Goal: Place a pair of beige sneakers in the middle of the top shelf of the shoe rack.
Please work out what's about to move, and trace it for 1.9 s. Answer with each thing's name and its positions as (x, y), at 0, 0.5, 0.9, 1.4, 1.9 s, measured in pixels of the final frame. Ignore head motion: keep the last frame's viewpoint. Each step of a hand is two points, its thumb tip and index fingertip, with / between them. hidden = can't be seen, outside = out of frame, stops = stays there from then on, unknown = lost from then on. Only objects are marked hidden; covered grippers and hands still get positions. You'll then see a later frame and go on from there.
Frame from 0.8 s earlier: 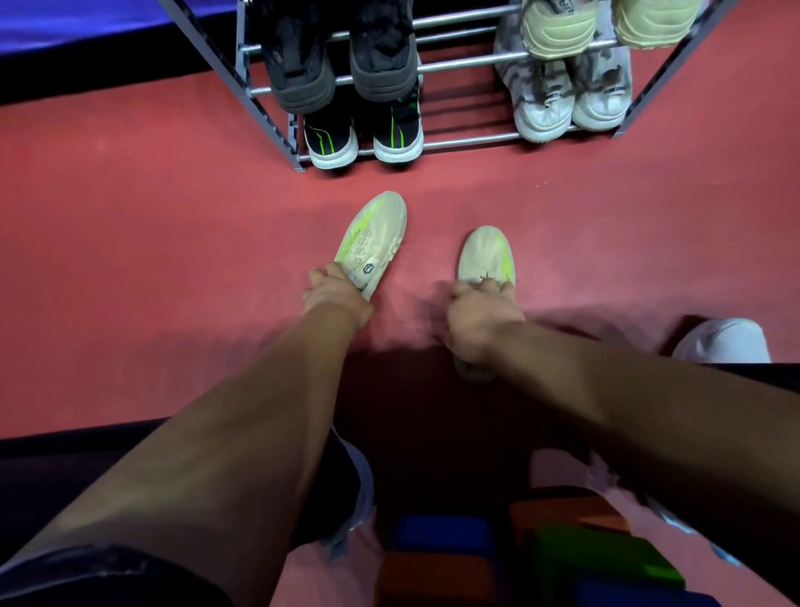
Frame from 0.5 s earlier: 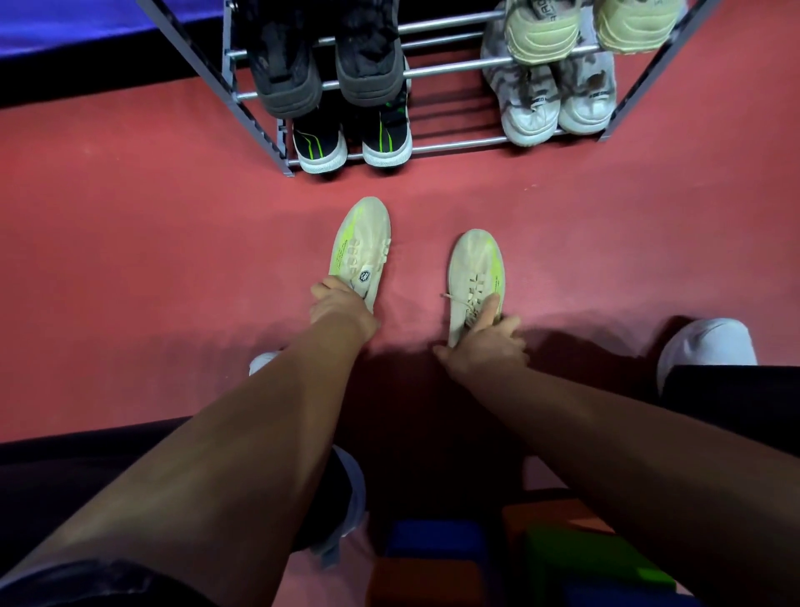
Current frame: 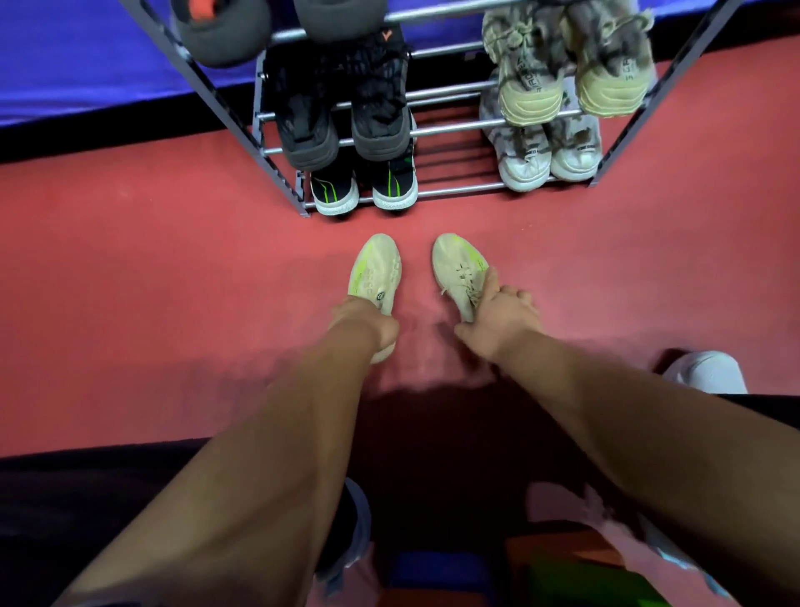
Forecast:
beige sneaker with lime accent: (374, 290) (384, 207) hidden hidden outside
beige sneaker with lime accent: (466, 282) (513, 147) hidden hidden hidden
left hand: (385, 330)/(360, 320) (384, 230)/(363, 235) unknown
right hand: (454, 322)/(499, 267) (514, 163)/(560, 175) unknown

